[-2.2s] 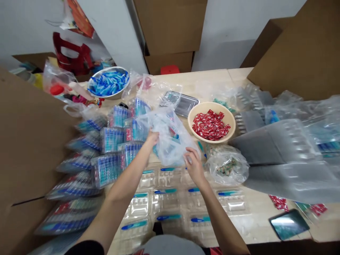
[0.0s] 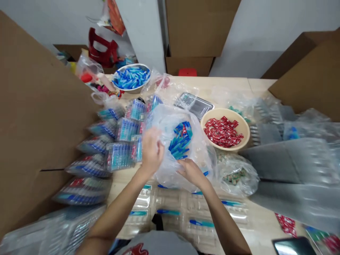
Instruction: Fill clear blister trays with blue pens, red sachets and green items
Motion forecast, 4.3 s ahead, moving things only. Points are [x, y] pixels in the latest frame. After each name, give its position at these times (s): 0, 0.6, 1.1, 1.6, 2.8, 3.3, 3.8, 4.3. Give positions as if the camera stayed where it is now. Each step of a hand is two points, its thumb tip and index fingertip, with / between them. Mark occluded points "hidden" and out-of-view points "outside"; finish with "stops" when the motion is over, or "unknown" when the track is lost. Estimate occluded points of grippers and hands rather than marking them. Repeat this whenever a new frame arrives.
translucent plastic bag with blue pens: [178, 147] [175, 147] [176, 142] [177, 140] [175, 135] [180, 133] [177, 135] [180, 134]
left hand: [164, 142]/[159, 130] [177, 147]/[172, 142] [178, 147]/[174, 140] [178, 145]/[174, 136] [176, 157]/[180, 150] [176, 158]/[178, 155] [178, 155]/[179, 147] [172, 152]/[176, 146]
right hand: [177, 171]/[176, 165] [182, 169]/[182, 166] [190, 152]/[187, 150] [182, 155]/[176, 151] [191, 181]/[186, 176] [186, 137]/[187, 132] [197, 170]/[195, 164] [202, 156]/[203, 150]

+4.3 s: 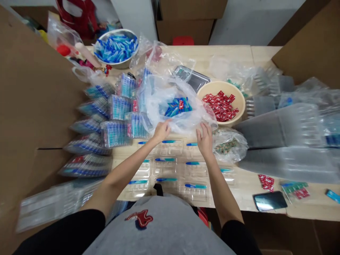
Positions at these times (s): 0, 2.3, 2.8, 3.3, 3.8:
translucent plastic bag with blue pens: [175, 110] [173, 120] [175, 119] [172, 124] [164, 116]
red sachet: [181, 105] [234, 101] hidden hidden hidden
left hand: [168, 129]/[171, 122] [177, 110]/[179, 110] [176, 113]/[176, 111] [177, 115]/[179, 113] [161, 104]/[159, 102]
right hand: [197, 130]/[198, 124] [233, 109]/[244, 101] [215, 125]/[215, 121] [190, 124]/[192, 122] [181, 120]/[177, 114]

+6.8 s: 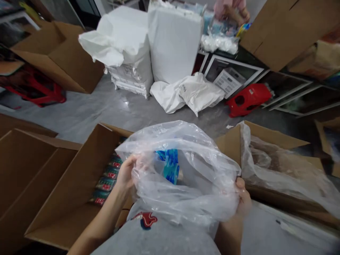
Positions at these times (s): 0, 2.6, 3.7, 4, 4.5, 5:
translucent plastic bag with blue pens: [181, 174] outside outside [329, 150] [327, 163] [314, 164]
small blue pen cap: hidden hidden hidden hidden [318, 150] [268, 147]
left hand: [142, 158]/[137, 161] [327, 104]/[328, 102] outside [328, 153]/[324, 153] [336, 166]/[331, 166] [329, 163]/[328, 167]
right hand: [233, 188]/[236, 188] outside outside outside [328, 163]/[326, 164] [274, 148]/[272, 148]

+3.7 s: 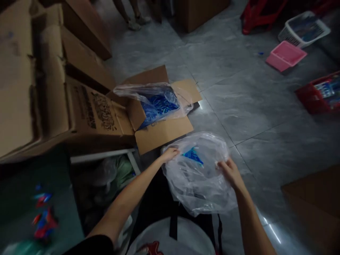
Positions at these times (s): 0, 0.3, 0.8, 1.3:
translucent plastic bag with blue pens: [199, 172] [195, 145] [206, 130] [202, 127]
small blue pen cap: hidden hidden [204, 154] [209, 174]
left hand: [179, 152]/[179, 154] [186, 131]/[185, 131] [201, 118]/[200, 119] [195, 119]/[194, 113]
right hand: [218, 163]/[217, 160] [207, 138]/[208, 138] [216, 138]/[217, 137] [209, 171]/[210, 172]

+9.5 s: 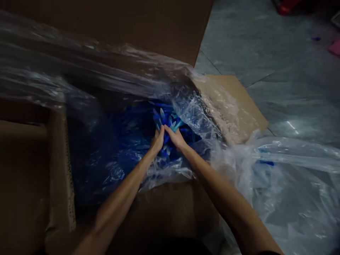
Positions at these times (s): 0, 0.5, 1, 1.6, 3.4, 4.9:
translucent plastic bag with blue pens: [284, 191] [284, 191] [284, 191] [277, 187] [289, 187] [289, 187]
bunch of blue pens: [166, 124] [195, 132] [292, 180] [275, 170] hidden hidden
bunch of blue pens: hidden hidden hidden hidden [168, 128] [271, 169]
right hand: [164, 124]/[166, 124] [204, 160]/[203, 122] unknown

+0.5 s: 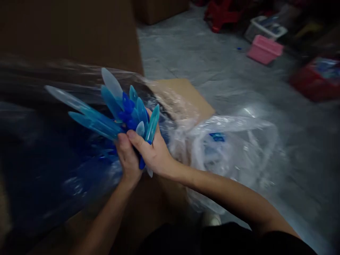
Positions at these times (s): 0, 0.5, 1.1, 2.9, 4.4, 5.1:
translucent plastic bag with blue pens: [231, 159] [231, 159] [226, 155] [229, 151] stops
bunch of blue pens: [126, 117] [230, 146] [222, 142] hidden hidden hidden
bunch of blue pens: hidden hidden hidden [132, 129] [219, 142] [214, 141]

